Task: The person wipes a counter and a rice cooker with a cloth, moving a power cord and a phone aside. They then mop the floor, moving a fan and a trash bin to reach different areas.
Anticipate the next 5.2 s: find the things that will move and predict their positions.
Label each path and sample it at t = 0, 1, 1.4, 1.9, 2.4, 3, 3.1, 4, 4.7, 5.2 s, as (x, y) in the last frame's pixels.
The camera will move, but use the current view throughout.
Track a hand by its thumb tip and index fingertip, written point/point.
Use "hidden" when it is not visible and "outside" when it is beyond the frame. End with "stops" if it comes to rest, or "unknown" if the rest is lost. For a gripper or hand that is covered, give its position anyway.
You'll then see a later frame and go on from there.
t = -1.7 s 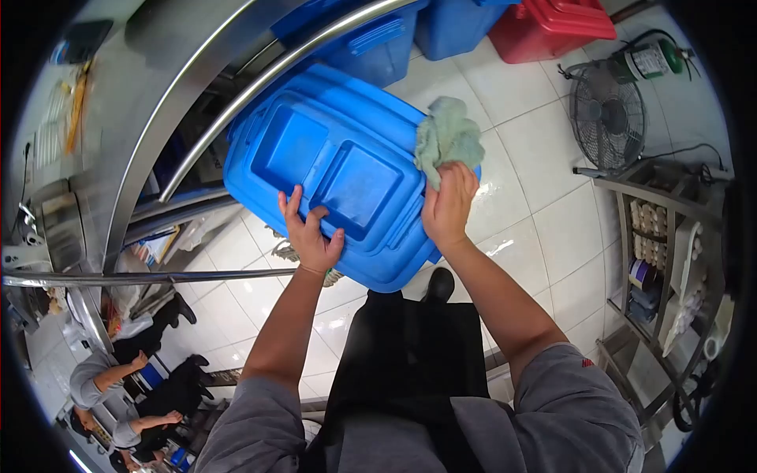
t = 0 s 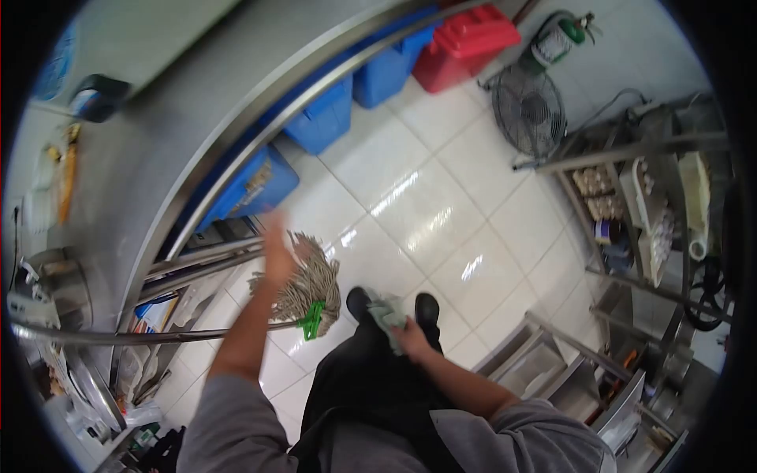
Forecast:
green cloth: (387, 317) (345, 5) outside outside outside (280, 28) (295, 41) outside outside outside
open gray rice cooker base: hidden outside hidden (73, 52) stops
right hand: (394, 327)/(397, 320) outside outside outside outside (236, 30)/(219, 46) (265, 27)/(248, 50) outside outside outside

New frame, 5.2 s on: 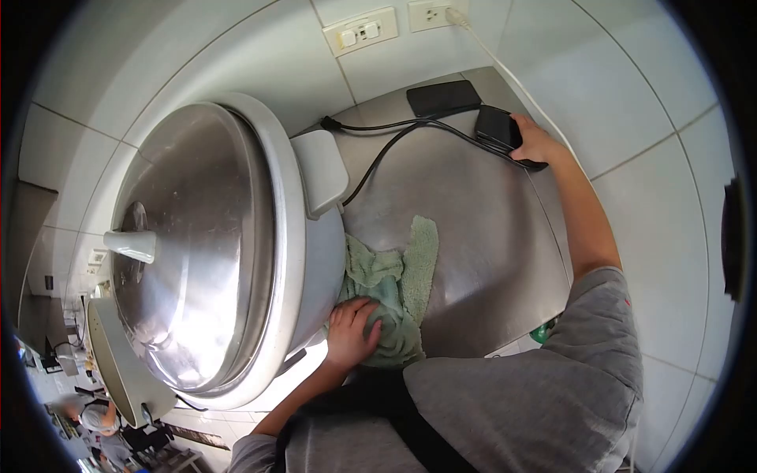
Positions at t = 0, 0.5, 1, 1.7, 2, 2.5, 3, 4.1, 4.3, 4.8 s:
green cloth: (388, 290) (377, 294) (377, 294) (377, 294) (377, 294) (377, 294) (377, 294) (441, 96) (467, 82) (563, 269)
black power cord of blue cooker: (420, 123) (420, 123) (420, 123) (420, 123) (420, 123) (420, 123) (420, 123) (509, 92) (468, 125) (491, 174)
black smartphone: (444, 98) (444, 98) (427, 98) (576, 68) hidden hidden hidden hidden hidden hidden
black wallet-like case: (503, 134) (467, 155) (412, 285) hidden hidden hidden hidden hidden hidden hidden
left hand: (377, 324)/(374, 305) (430, 296)/(420, 259) (406, 290)/(406, 273) unknown
right hand: (515, 155)/(514, 114) (474, 189)/(476, 140) (431, 120)/(426, 84) unknown

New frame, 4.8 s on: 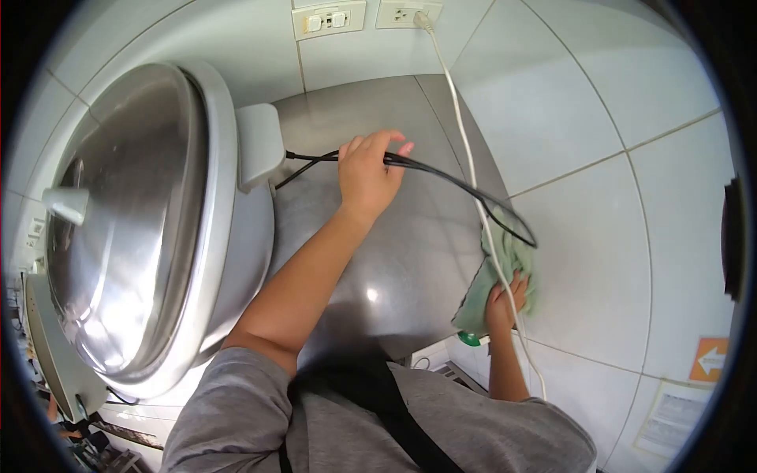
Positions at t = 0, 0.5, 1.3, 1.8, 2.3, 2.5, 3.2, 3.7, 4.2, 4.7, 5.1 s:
green cloth: (497, 272) (670, 284) (507, 166) (584, 374) (418, 161) (413, 113) (362, 218) (497, 267) (358, 218) (99, 113) (68, 248)
pale blue rice cooker with steel lid: (160, 231) (160, 231) (160, 231) (160, 231) (160, 231) (160, 231) (160, 231) (160, 231) (144, 227) (160, 214) (148, 231)
black power cord of blue cooker: (432, 171) (361, 278) (360, 274) (334, 331) (218, 435) (199, 401) (201, 406) (202, 399) (173, 421) (168, 401) (170, 410)
left hand: (407, 148)/(398, 146) (364, 264)/(354, 261) (363, 263)/(351, 259) (340, 324)/(326, 320) (186, 399)/(179, 393) (181, 397)/(153, 371) (182, 391)/(148, 367) (221, 408)/(207, 404) (165, 417)/(102, 398) (168, 401)/(108, 381) (159, 407)/(107, 371)
right hand: (495, 285)/(514, 269) (684, 299)/(700, 275) (507, 180)/(507, 158) (595, 378)/(604, 359) (418, 163)/(437, 140) (363, 102)/(389, 85) (336, 261)/(329, 224) (468, 278)/(494, 262) (400, 205)/(376, 187) (88, 156)/(94, 127) (67, 311)/(51, 268)

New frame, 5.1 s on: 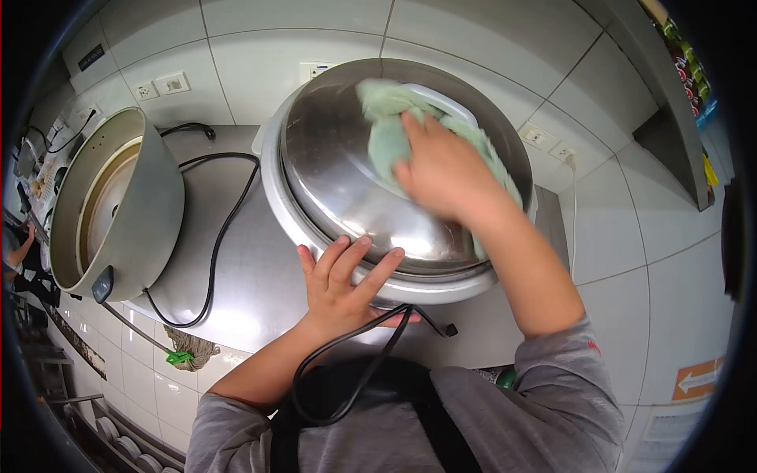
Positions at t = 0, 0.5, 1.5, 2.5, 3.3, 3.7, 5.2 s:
green cloth: (408, 136) (339, 106) (441, 197) (461, 89) (509, 210) (531, 156) (559, 411)
pale blue rice cooker with steel lid: (396, 183) (390, 180) (390, 181) (402, 174) (399, 178) (398, 176) (554, 272)
black power cord of blue cooker: (355, 337) (348, 332) (352, 333) (349, 342) (315, 386) (296, 318) (456, 344)
left hand: (417, 314)/(395, 254) (411, 315)/(394, 250) (411, 312)/(392, 246) (417, 317)/(399, 253) (316, 318)/(266, 264) (262, 206)/(287, 186) (370, 383)/(364, 390)
right hand: (412, 174)/(405, 130) (337, 138)/(313, 102) (430, 238)/(432, 162) (457, 90)/(454, 95) (501, 251)/(503, 211) (526, 148)/(511, 153) (568, 403)/(590, 393)

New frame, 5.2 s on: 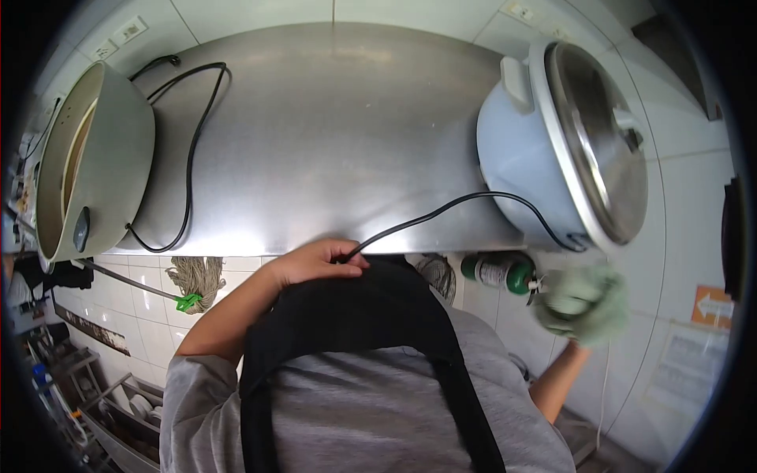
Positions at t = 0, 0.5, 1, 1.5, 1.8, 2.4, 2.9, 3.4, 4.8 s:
green cloth: (582, 304) (419, 157) (464, 57) (343, 98) (369, 268) (467, 67) (303, 191) (438, 62) (497, 323)
black power cord of blue cooker: (455, 203) (405, 258) (360, 181) (373, 265) (371, 285) (379, 171) (343, 157) (413, 133) (421, 116)
left hand: (357, 258)/(353, 271) (226, 273)/(261, 247) (253, 94)/(241, 94) (242, 175)/(238, 165) (229, 243)/(230, 226) (242, 194)/(246, 180) (221, 123)/(225, 110) (324, 121)/(345, 95) (229, 69)/(245, 45)
right hand: (591, 295)/(615, 284) (402, 152)/(422, 127) (450, 35)/(471, 43) (327, 119)/(311, 96) (372, 275)/(367, 258) (446, 54)/(467, 58) (300, 211)/(274, 195) (414, 31)/(430, 29) (539, 303)/(528, 299)

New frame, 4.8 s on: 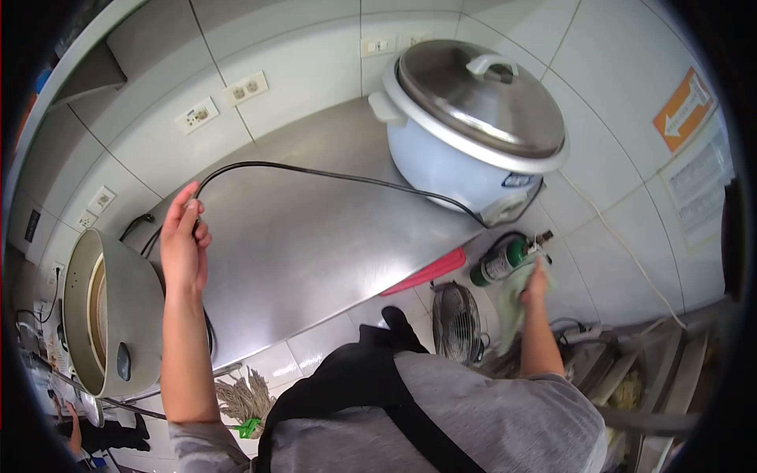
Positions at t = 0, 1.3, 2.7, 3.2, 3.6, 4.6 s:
green cloth: (515, 298) (477, 200) (171, 203) (182, 252) (241, 387) (99, 155)
pale blue rice cooker with steel lid: (473, 130) (387, 111) (381, 116) stops
black power cord of gray cooker: (149, 242) (149, 242) (123, 284) (91, 300) (84, 321) (84, 296)
black power cord of blue cooker: (337, 176) (309, 150) stops
left hand: (194, 202)/(197, 184) (299, 140)/(314, 142) (133, 344)/(140, 342) (116, 342)/(115, 343) (105, 343)/(100, 343) (108, 339)/(103, 340)
right hand: (538, 257)/(528, 262) (494, 139)/(484, 135) (144, 216)/(146, 212) (175, 286)/(176, 288) (224, 366)/(226, 368) (102, 171)/(96, 165)

